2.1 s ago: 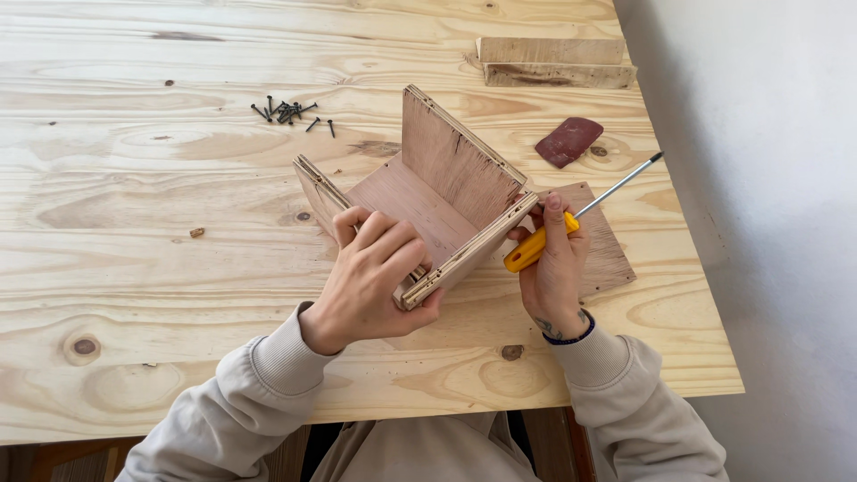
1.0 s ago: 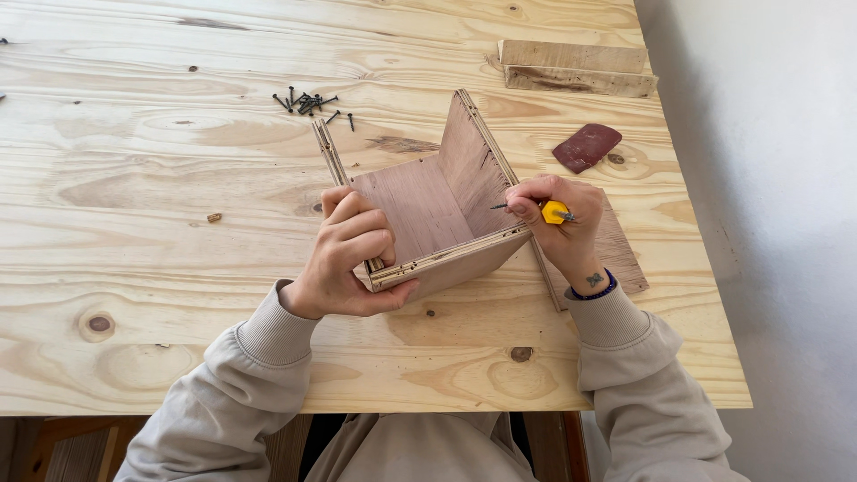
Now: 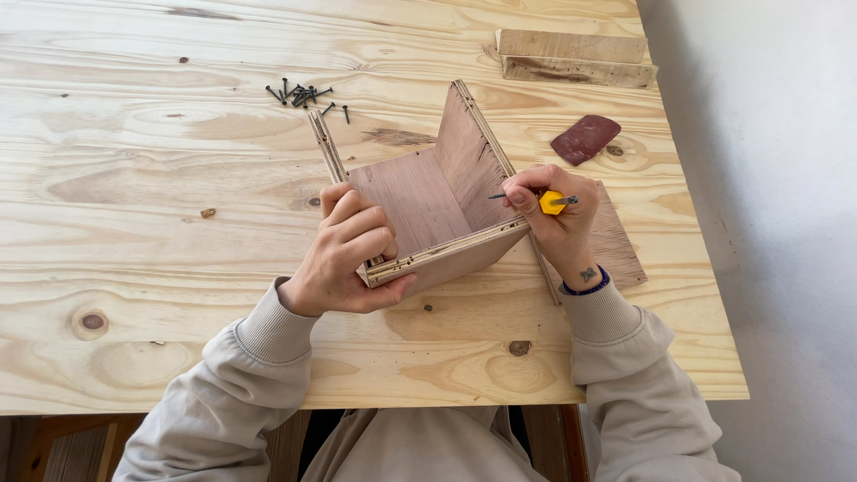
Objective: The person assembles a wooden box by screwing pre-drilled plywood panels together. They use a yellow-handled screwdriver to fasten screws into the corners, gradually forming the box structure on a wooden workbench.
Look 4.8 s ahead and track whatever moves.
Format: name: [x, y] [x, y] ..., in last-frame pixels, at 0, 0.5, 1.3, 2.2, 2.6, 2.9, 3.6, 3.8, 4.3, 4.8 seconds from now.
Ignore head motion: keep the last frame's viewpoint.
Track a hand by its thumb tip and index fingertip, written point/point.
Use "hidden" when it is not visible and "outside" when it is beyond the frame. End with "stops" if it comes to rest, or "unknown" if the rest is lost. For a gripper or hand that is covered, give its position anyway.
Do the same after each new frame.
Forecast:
yellow-handled screwdriver: [554, 202] [569, 179] [604, 188] [579, 219] [619, 211] [669, 166] [656, 176] [642, 182] [638, 176] [553, 243]
pre-drilled plywood panel: [451, 262] [455, 260] [455, 264] [498, 234] [526, 223] [580, 214] [581, 208] [579, 213] stops
black screw: [498, 197] [518, 182] [557, 165] hidden hidden hidden hidden hidden hidden hidden
left hand: [415, 269]/[381, 263] [415, 277]/[401, 255] [323, 248]/[364, 178] [372, 222]/[328, 143] [419, 230]/[413, 204] [419, 250]/[406, 227] [419, 258]/[410, 225] [417, 261]/[409, 228] [462, 250]/[452, 210] [456, 213]/[467, 220]
right hand: [511, 184]/[510, 194] [532, 168]/[520, 180] [581, 157]/[564, 167] [553, 201]/[545, 222] [595, 184]/[582, 213] [653, 135]/[637, 174] [636, 143]/[634, 175] [610, 162]/[619, 190] [600, 166]/[606, 179] [505, 257]/[520, 228]

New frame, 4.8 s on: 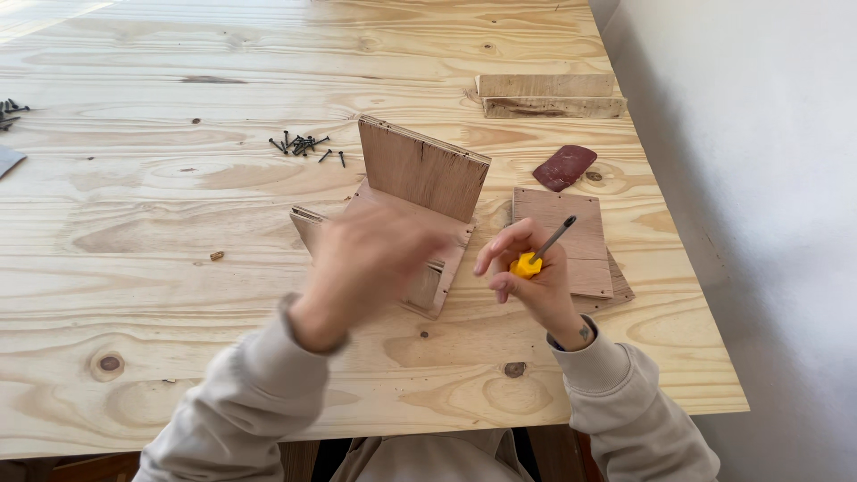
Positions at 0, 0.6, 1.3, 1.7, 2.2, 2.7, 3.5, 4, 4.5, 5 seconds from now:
yellow-handled screwdriver: [529, 264] [521, 221] [580, 242] [602, 327] [554, 352] [544, 346] [550, 346] [616, 327] [639, 303] [621, 294]
partly assembled plywood box: [406, 216] [406, 216] [392, 203] [411, 196] [408, 222] [404, 228] [399, 232] [422, 246] [411, 263] [430, 275]
left hand: [434, 241]/[444, 247] [279, 146]/[286, 126] [399, 249]/[375, 224] [365, 210]/[339, 200] [345, 249]/[324, 237] [334, 255]/[325, 242] [334, 259]/[326, 247] [376, 302]/[381, 259] [458, 369]/[511, 320] [477, 376]/[473, 376]
right hand: [486, 279]/[499, 252] [503, 235]/[514, 215] [575, 246]/[558, 231] [595, 342]/[579, 325] [563, 365]/[531, 363] [556, 349]/[522, 366] [562, 348]/[530, 370] [617, 344]/[594, 339] [644, 316]/[616, 312] [620, 306]/[596, 304]

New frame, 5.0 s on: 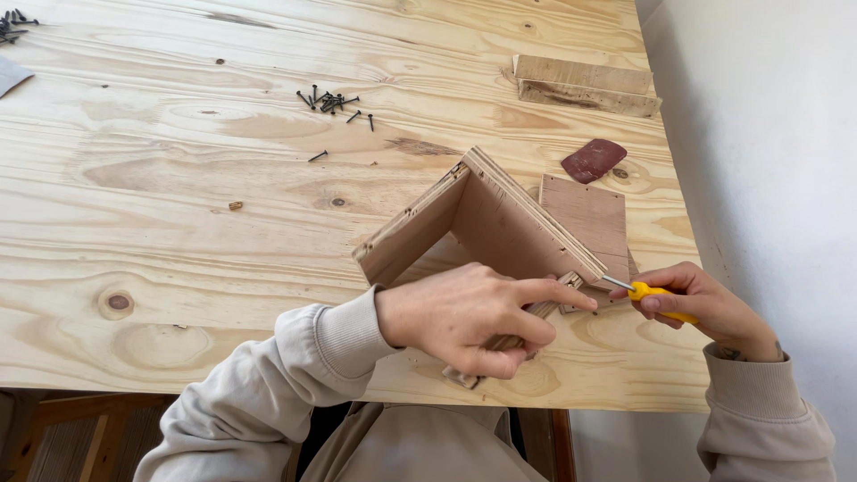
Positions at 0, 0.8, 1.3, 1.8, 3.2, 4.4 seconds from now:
yellow-handled screwdriver: [640, 292] [612, 300] [609, 303] [611, 334] [638, 347] [620, 322]
partly assembled plywood box: [482, 248] [463, 194] [478, 200] [471, 203] [474, 220] [459, 208]
black screw: hidden hidden hidden [513, 280] [537, 304] [526, 282]
left hand: [515, 353]/[510, 354] [428, 257]/[434, 227] [417, 251]/[436, 227] [416, 252]/[418, 227] [429, 281]/[436, 262] [417, 266]/[417, 250]
right hand: [639, 303]/[612, 298] [616, 314]/[597, 312] [607, 320]/[611, 299] [604, 342]/[617, 317] [631, 350]/[646, 331] [612, 325]/[630, 310]

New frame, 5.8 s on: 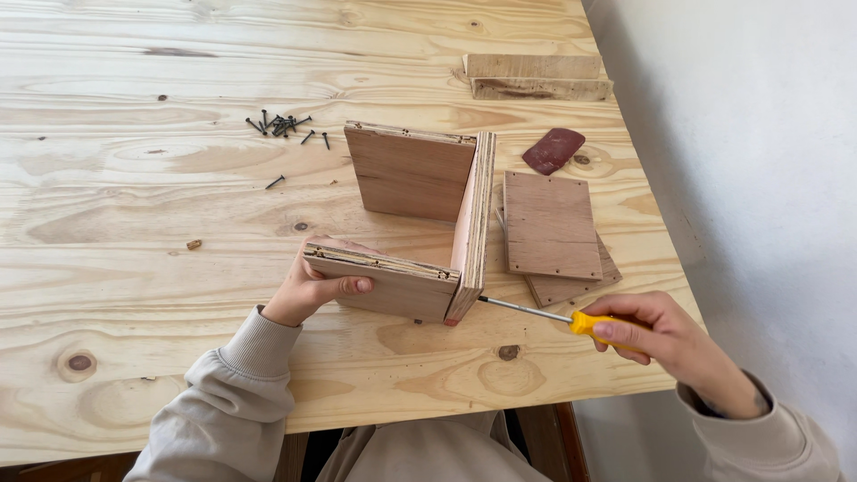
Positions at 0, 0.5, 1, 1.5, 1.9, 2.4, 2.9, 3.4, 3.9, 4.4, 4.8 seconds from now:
yellow-handled screwdriver: [581, 323] [587, 325] [590, 337] [595, 335] [589, 332] [604, 335] [607, 334] [604, 330] [607, 305] [605, 292] [607, 293]
black screw: [481, 299] [486, 304] [485, 303] [493, 306] [500, 305] [502, 306] [497, 306] [500, 307] [499, 303] [496, 287] [494, 290]
left hand: [373, 288]/[378, 263] [379, 290]/[383, 269] [380, 290]/[386, 270] [387, 295]/[394, 274] [390, 295]/[397, 272] [390, 296]/[397, 277] [389, 297]/[396, 276] [389, 298]/[391, 279] [385, 295]/[397, 267] stops
right hand: [596, 327]/[576, 330] [592, 343]/[579, 322] [623, 349]/[587, 328] [597, 331]/[598, 309] [593, 353]/[591, 332] [603, 354]/[614, 335] [607, 341]/[618, 315] [607, 339]/[614, 317] [614, 319]/[603, 284] [632, 297]/[606, 282] [652, 263]/[630, 292]

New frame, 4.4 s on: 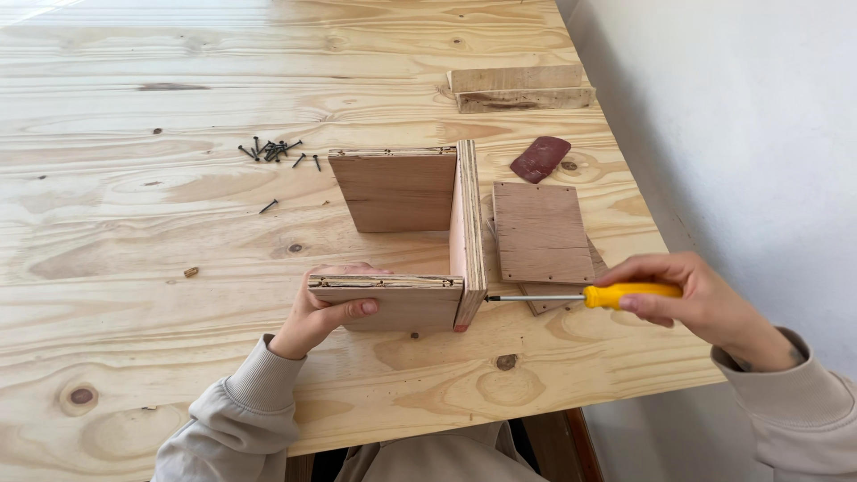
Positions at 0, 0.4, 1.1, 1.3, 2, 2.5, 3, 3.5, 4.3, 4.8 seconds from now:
yellow-handled screwdriver: [595, 297] [598, 299] [589, 290] [593, 297] [594, 298] [598, 303] [597, 316] [593, 311] [597, 330] [603, 322]
right hand: [621, 301]/[595, 288] [638, 266]/[621, 296] [622, 302]/[616, 274] [647, 282]/[617, 268] [662, 274]/[622, 276] [657, 284]/[624, 288] [638, 307]/[609, 309] [626, 305]/[602, 310] [622, 340]/[605, 324] [616, 337]/[608, 304]

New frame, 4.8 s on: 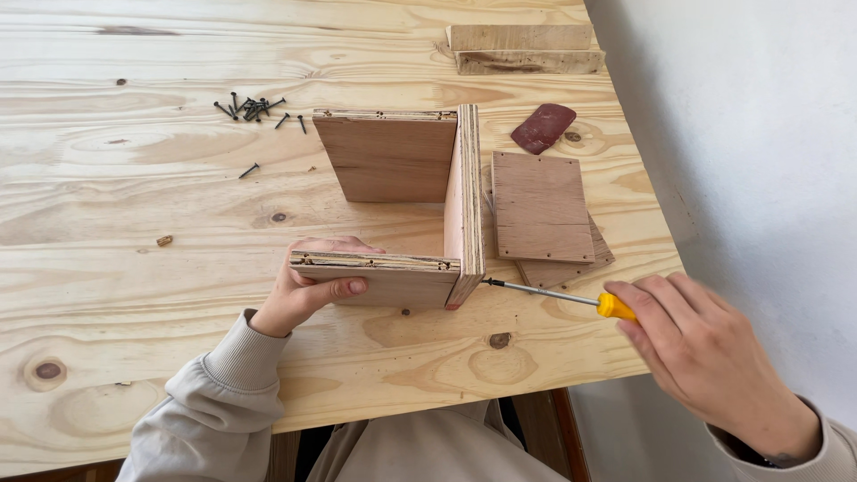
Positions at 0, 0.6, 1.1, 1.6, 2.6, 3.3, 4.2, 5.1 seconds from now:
yellow-handled screwdriver: [608, 305] [575, 313] [553, 319] [555, 320] [553, 301] [549, 308] [555, 305] [559, 303]
partly assembled plywood box: [399, 209] [398, 208] [403, 210] [410, 209] [413, 207] stops
left hand: [366, 287]/[378, 259] [368, 290]/[377, 273] [370, 311]/[374, 281] [373, 311]/[378, 279] [384, 308]/[382, 280] [383, 306]/[381, 280] [383, 303]/[385, 283] [385, 300]/[386, 275]
right hand: [621, 322]/[614, 287] [569, 327]/[576, 308] [550, 325]/[552, 303] [553, 325]/[552, 301] [545, 310]/[557, 294] [547, 312]/[546, 318] [555, 312]/[555, 287] [547, 313]/[569, 300]

